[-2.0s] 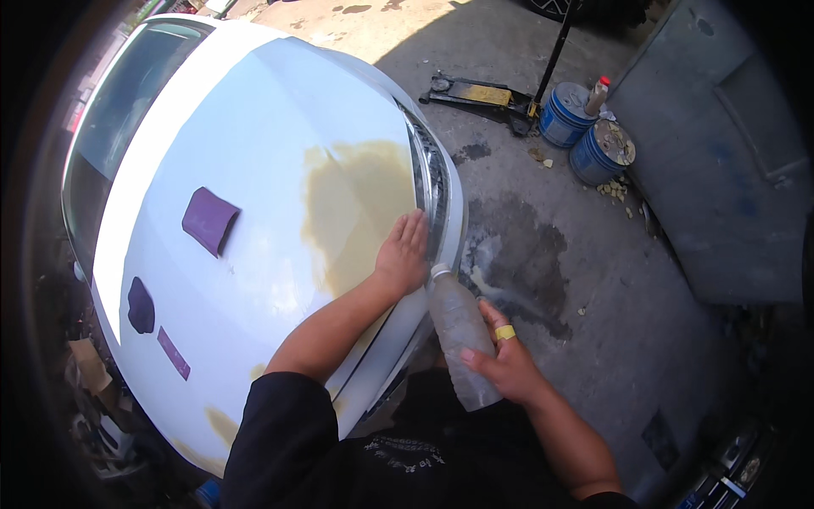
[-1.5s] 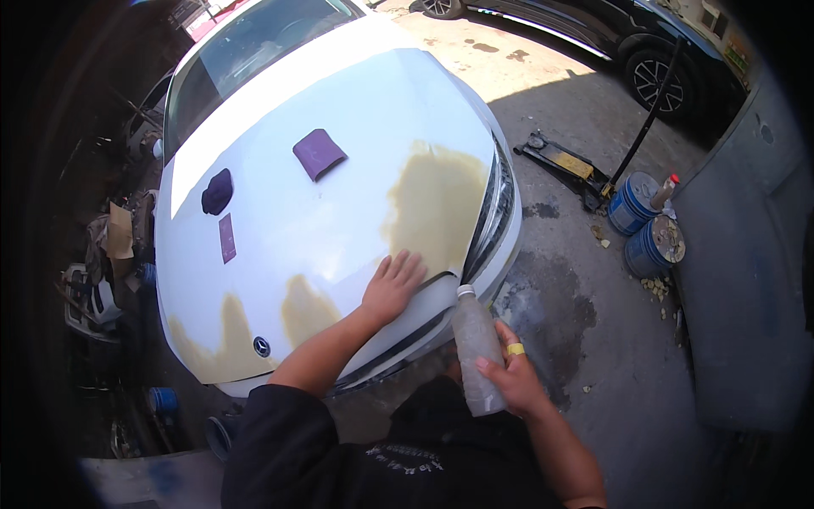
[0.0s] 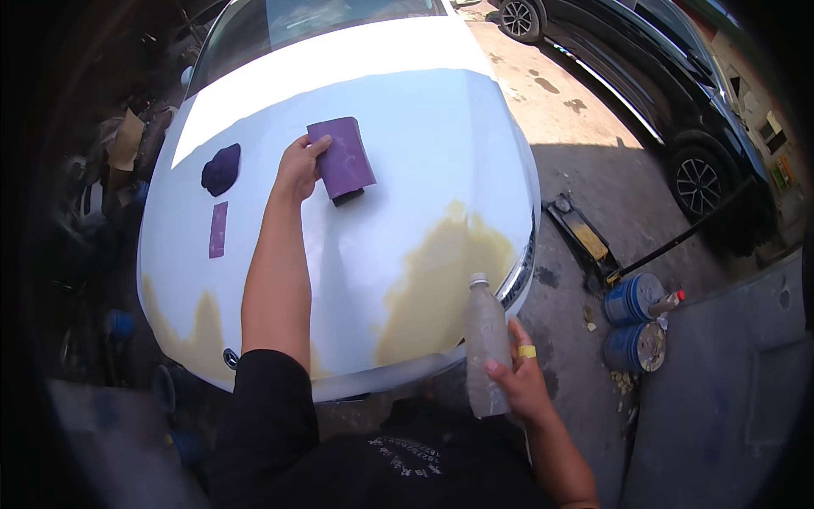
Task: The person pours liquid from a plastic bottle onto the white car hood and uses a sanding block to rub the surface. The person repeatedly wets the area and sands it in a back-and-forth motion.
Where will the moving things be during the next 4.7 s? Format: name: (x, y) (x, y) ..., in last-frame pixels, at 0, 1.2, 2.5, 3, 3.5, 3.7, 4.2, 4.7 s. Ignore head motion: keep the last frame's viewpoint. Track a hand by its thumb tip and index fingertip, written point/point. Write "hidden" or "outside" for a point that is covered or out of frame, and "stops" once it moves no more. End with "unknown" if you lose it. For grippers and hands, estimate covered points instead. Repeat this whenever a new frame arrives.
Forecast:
translucent plastic bottle: (487, 346) (527, 228) (540, 246) (547, 242) (543, 246) (546, 247) (538, 250) (538, 249)
large purple sandpaper sheet: (341, 158) (493, 284) (440, 262) (436, 260) (427, 225) (426, 255) (422, 222) (431, 253)
left hand: (329, 136)/(328, 137) (491, 327)/(493, 278) (470, 249)/(447, 222) (470, 246)/(444, 218) (465, 210)/(435, 185) (465, 242)/(437, 217) (463, 210)/(436, 184) (467, 245)/(448, 216)
right hand: (487, 362)/(510, 321) (544, 221)/(519, 208) (552, 249)/(533, 223) (561, 244)/(535, 223) (558, 249)/(531, 228) (559, 250)/(533, 228) (552, 255)/(527, 233) (552, 255)/(527, 231)

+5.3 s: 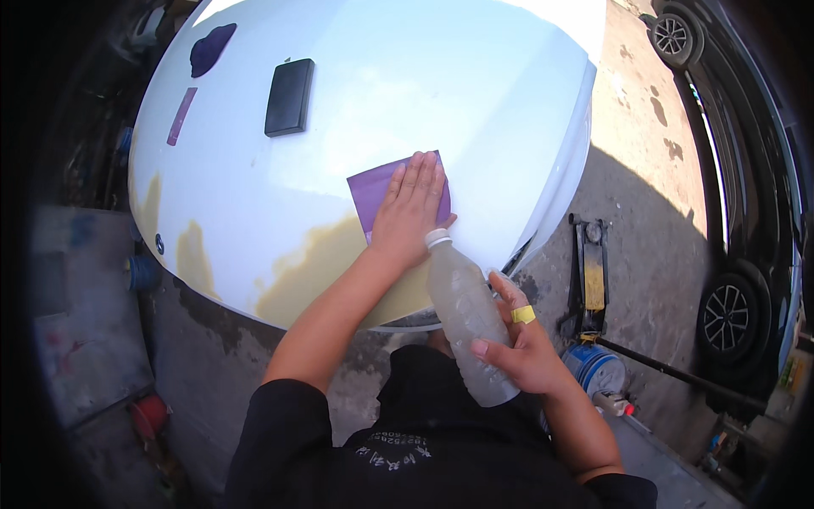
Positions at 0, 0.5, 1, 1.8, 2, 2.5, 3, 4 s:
translucent plastic bottle: (471, 319) (469, 321) (469, 323) (472, 326) (478, 325) (511, 302) (527, 262) (525, 191)
large purple sandpaper sheet: (398, 196) (365, 203) (353, 218) (364, 259) (363, 272) (353, 290) (420, 253) (350, 324)
left hand: (450, 215)/(438, 165) (415, 225)/(401, 173) (399, 242)/(391, 190) (406, 278)/(401, 234) (407, 286)/(388, 246) (398, 283)/(363, 258) (453, 211)/(402, 215) (331, 287)/(312, 317)
right hand: (473, 351)/(488, 284) (474, 351)/(490, 281) (473, 352)/(487, 286) (476, 353)/(489, 289) (484, 350)/(494, 287) (531, 325)/(512, 264) (555, 274)/(509, 219) (558, 189)/(489, 159)

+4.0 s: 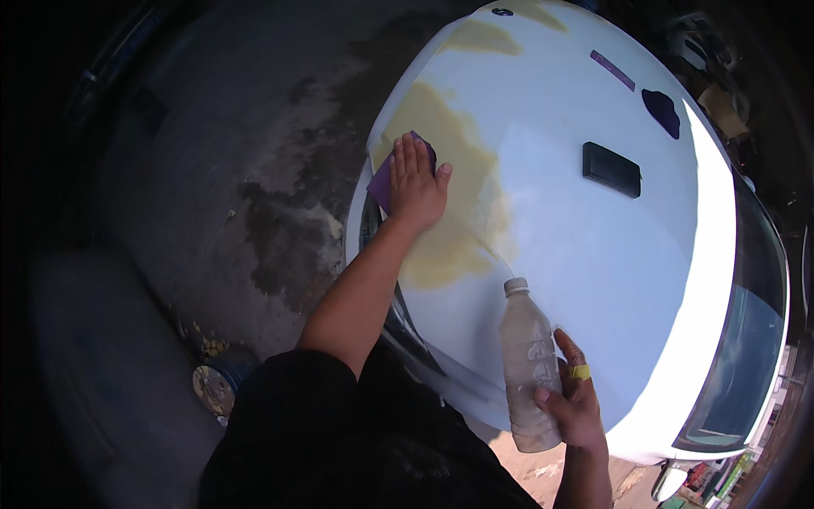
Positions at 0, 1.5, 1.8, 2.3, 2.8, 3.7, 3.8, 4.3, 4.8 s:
large purple sandpaper sheet: (401, 176) (418, 190) (402, 161) (465, 241) (478, 259) (437, 201) (420, 179) (466, 264) (454, 279)
left hand: (446, 166)/(416, 139) (468, 196)/(439, 160) (441, 166)/(421, 131) (499, 275)/(502, 226) (505, 296)/(517, 254) (482, 211)/(457, 170) (465, 178)/(435, 147) (500, 294)/(500, 246) (484, 311)/(492, 268)
right hand: (535, 395)/(556, 337) (529, 380)/(552, 323) stops

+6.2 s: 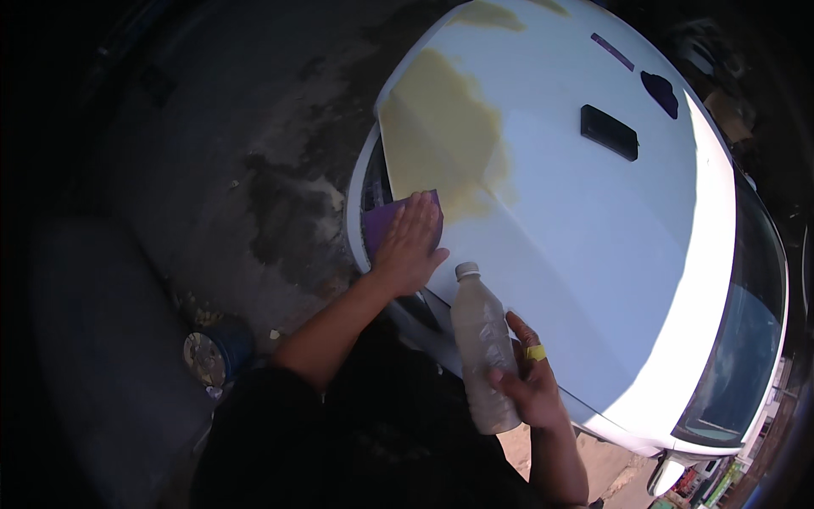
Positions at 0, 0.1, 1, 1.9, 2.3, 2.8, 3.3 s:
translucent plastic bottle: (483, 350) (485, 352) (480, 355) (482, 352) (479, 350) (453, 334) (437, 319)
large purple sandpaper sheet: (402, 229) (406, 262) (383, 270) (390, 194) (390, 167) (375, 165) (370, 153)
left hand: (444, 256)/(434, 209) (442, 280)/(436, 232) (421, 296)/(417, 248) (439, 210)/(413, 170) (426, 150)/(389, 135) (408, 142)/(370, 135) (400, 132)/(367, 127)
right hand: (489, 375)/(508, 319) (490, 376)/(508, 321) (487, 382)/(503, 322) (486, 379)/(506, 321) (484, 377)/(505, 320) (453, 362)/(485, 300) (434, 346)/(473, 287)

